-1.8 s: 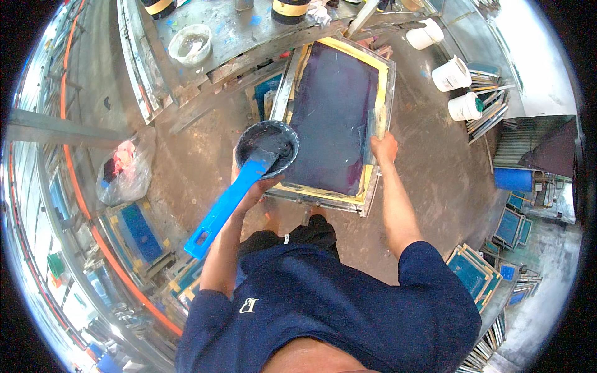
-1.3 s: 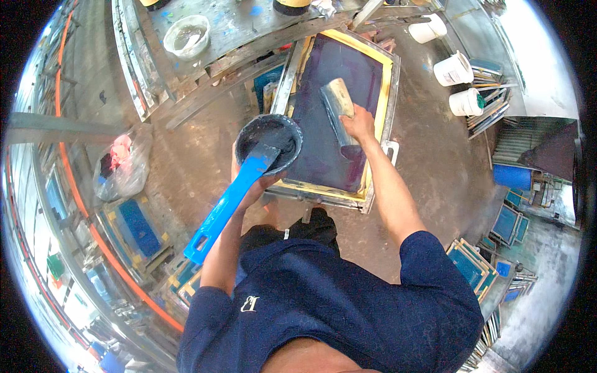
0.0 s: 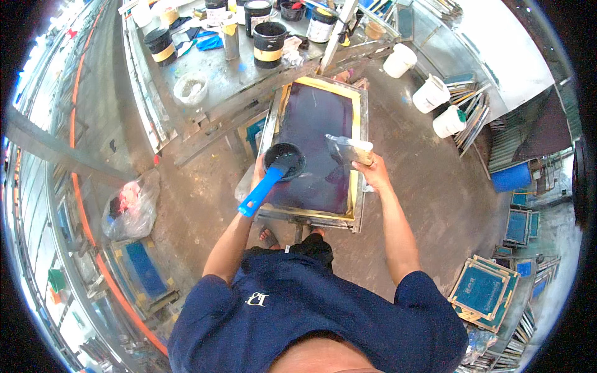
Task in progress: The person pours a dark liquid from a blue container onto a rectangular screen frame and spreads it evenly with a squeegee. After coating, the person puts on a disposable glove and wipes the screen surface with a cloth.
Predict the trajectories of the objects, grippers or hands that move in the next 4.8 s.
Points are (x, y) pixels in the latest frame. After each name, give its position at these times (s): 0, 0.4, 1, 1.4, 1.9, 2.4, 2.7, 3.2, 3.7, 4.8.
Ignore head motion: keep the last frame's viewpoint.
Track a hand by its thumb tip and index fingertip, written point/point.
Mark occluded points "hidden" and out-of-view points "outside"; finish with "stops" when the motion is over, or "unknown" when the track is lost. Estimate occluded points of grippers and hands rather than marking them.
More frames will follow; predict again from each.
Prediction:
black ink cup with blue spatula: (284, 162) (327, 143) (316, 129) (303, 137) (314, 134) (278, 170) (251, 204) (247, 213) (250, 194) (309, 149)
wooden-handled squeegee: (351, 151) (377, 136) (366, 129) (372, 111) (371, 129) (333, 167) (323, 120) (316, 95) (316, 161) (379, 137)
left hand: (292, 180)/(275, 150) (332, 167)/(317, 132) (324, 158)/(306, 123) (314, 166)/(296, 128) (330, 163)/(311, 125) (287, 200)/(277, 174) (269, 224)/(254, 205) (268, 226)/(260, 217) (246, 205)/(248, 196) (312, 174)/(297, 137)
right hand: (352, 164)/(354, 153) (371, 148)/(374, 138) (379, 136)/(375, 124) (362, 128)/(371, 113) (359, 137)/(366, 125) (340, 167)/(334, 161) (337, 123)/(331, 119) (331, 95)/(324, 89) (330, 161)/(323, 157) (370, 148)/(374, 136)

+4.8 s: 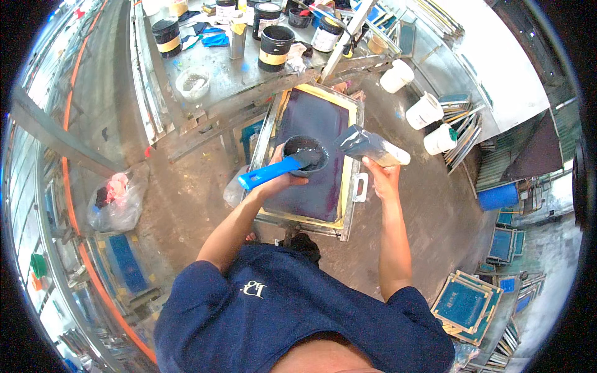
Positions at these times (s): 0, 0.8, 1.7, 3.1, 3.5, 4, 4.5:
black ink cup with blue spatula: (304, 156) (283, 131) (226, 187) (309, 145) (295, 139) (263, 161) (237, 167)
wooden-handled squeegee: (374, 148) (347, 145) (293, 182) (376, 145) (355, 148) (376, 125) (346, 180)
left hand: (305, 180)/(294, 142) (294, 164)/(286, 138) (244, 212)/(236, 198) (318, 175)/(301, 137) (302, 174)/(291, 142) (270, 190)/(262, 169) (251, 192)/(246, 179)
right hand: (365, 159)/(370, 148) (358, 153)/(354, 142) (300, 181)/(292, 180) (364, 155)/(377, 141) (360, 153)/(360, 141) (364, 142)/(373, 132) (345, 184)/(352, 181)

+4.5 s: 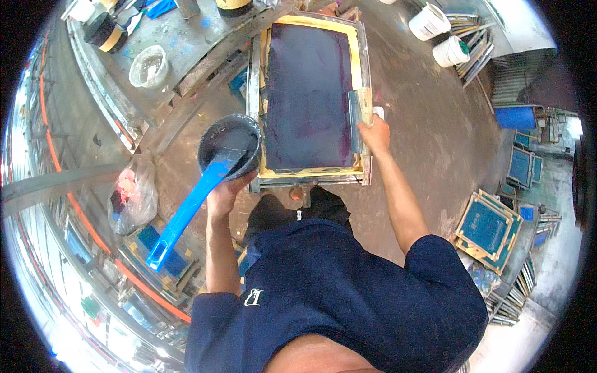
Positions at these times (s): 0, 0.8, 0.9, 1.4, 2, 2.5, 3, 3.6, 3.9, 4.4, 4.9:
black ink cup with blue spatula: (229, 147) (217, 137) (220, 132) (255, 120) (300, 92) (224, 98) (206, 159) (224, 140) (241, 141) (273, 140) (274, 128)
wooden-handled squeegee: (360, 117) (329, 131) (319, 126) (352, 64) (408, 62) (316, 69) (320, 30) (310, 62) (313, 130) (378, 71) (402, 121)
left hand: (254, 171)/(244, 156) (221, 160)/(218, 142) (228, 160)/(223, 140) (271, 148)/(263, 132) (321, 128)/(301, 102) (258, 137)/(236, 113) (221, 175)/(211, 162) (251, 160)/(235, 144) (271, 163)/(256, 146) (297, 170)/(273, 147) (299, 169)/(249, 122)
right hand: (360, 123)/(366, 117) (324, 137)/(335, 136) (316, 132)/(326, 131) (353, 86)/(355, 72) (397, 77)/(398, 57) (341, 77)/(335, 64) (332, 34)/(324, 26) (325, 68)/(320, 60) (322, 128)/(315, 123) (375, 93)/(377, 71) (386, 134)/(401, 111)

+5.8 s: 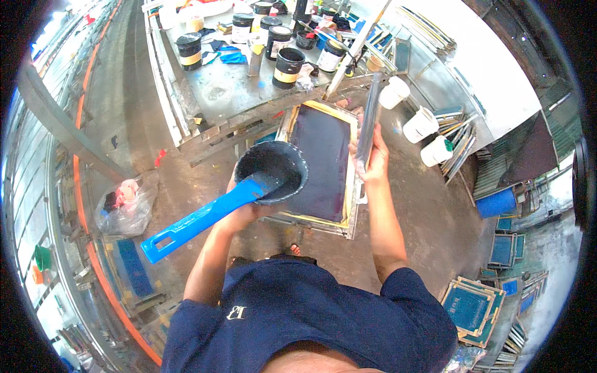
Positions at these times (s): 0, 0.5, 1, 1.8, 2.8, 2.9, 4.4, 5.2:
black ink cup with blue spatula: (271, 173) (275, 177) (225, 179) (232, 113) (212, 75) (215, 74) (205, 74) (205, 74)
wooden-handled squeegee: (369, 123) (335, 121) (305, 132) (325, 156) (375, 246) (375, 246) (324, 213) (324, 213)
left hand: (278, 210)/(264, 169) (294, 218)/(280, 167) (252, 218)/(246, 172) (248, 149)/(241, 116) (213, 89)/(211, 83) (213, 88)/(212, 83) (291, 212)/(298, 205) (379, 150)/(379, 144)
right hand: (375, 127)/(362, 122) (340, 123)/(325, 119) (300, 122)/(296, 108) (323, 133)/(320, 111) (372, 236)/(386, 237) (372, 233)/(388, 234) (400, 270)/(401, 264) (497, 126)/(505, 116)

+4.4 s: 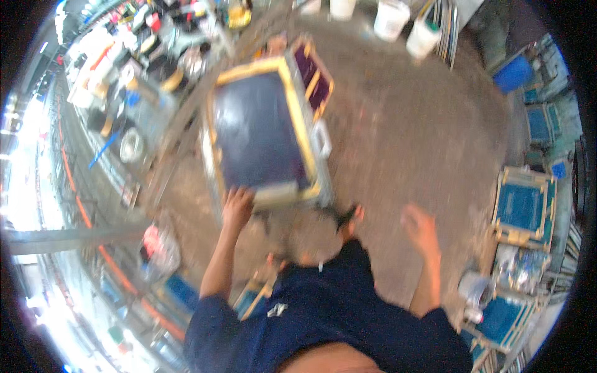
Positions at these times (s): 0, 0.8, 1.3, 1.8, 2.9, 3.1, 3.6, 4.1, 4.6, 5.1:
clear disposable glove: hidden outside outside outside outside outside (400, 24) (372, 52) (358, 60) (353, 99)
left hand: (250, 202)/(253, 193) (318, 78)/(314, 72) outside (244, 11)/(238, 7) outside outside (398, 26)/(399, 31) (401, 43)/(398, 39) (399, 80)/(393, 72) (385, 107)/(378, 105)

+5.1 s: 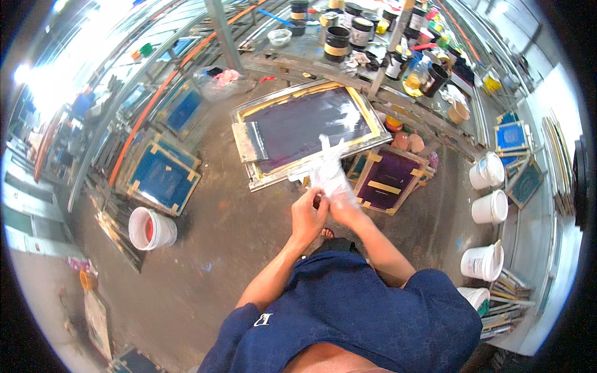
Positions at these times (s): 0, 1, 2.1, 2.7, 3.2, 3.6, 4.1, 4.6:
clear disposable glove: (328, 173) (334, 201) (324, 162) (316, 161) (318, 117) (347, 80) (357, 81) (365, 77)
left hand: (328, 203)/(327, 195) (321, 199)/(323, 192) (318, 202)/(323, 192) (327, 202)/(330, 193) (330, 168)/(331, 160) (347, 122)/(341, 122) (336, 129)/(333, 130) (246, 155)/(232, 161)
right hand: (324, 191)/(321, 173) (334, 215)/(330, 201) (325, 178)/(323, 165) (330, 146)/(317, 140) (341, 96)/(314, 91) (373, 68)/(355, 59) (346, 70)/(347, 64) (360, 67)/(363, 64)

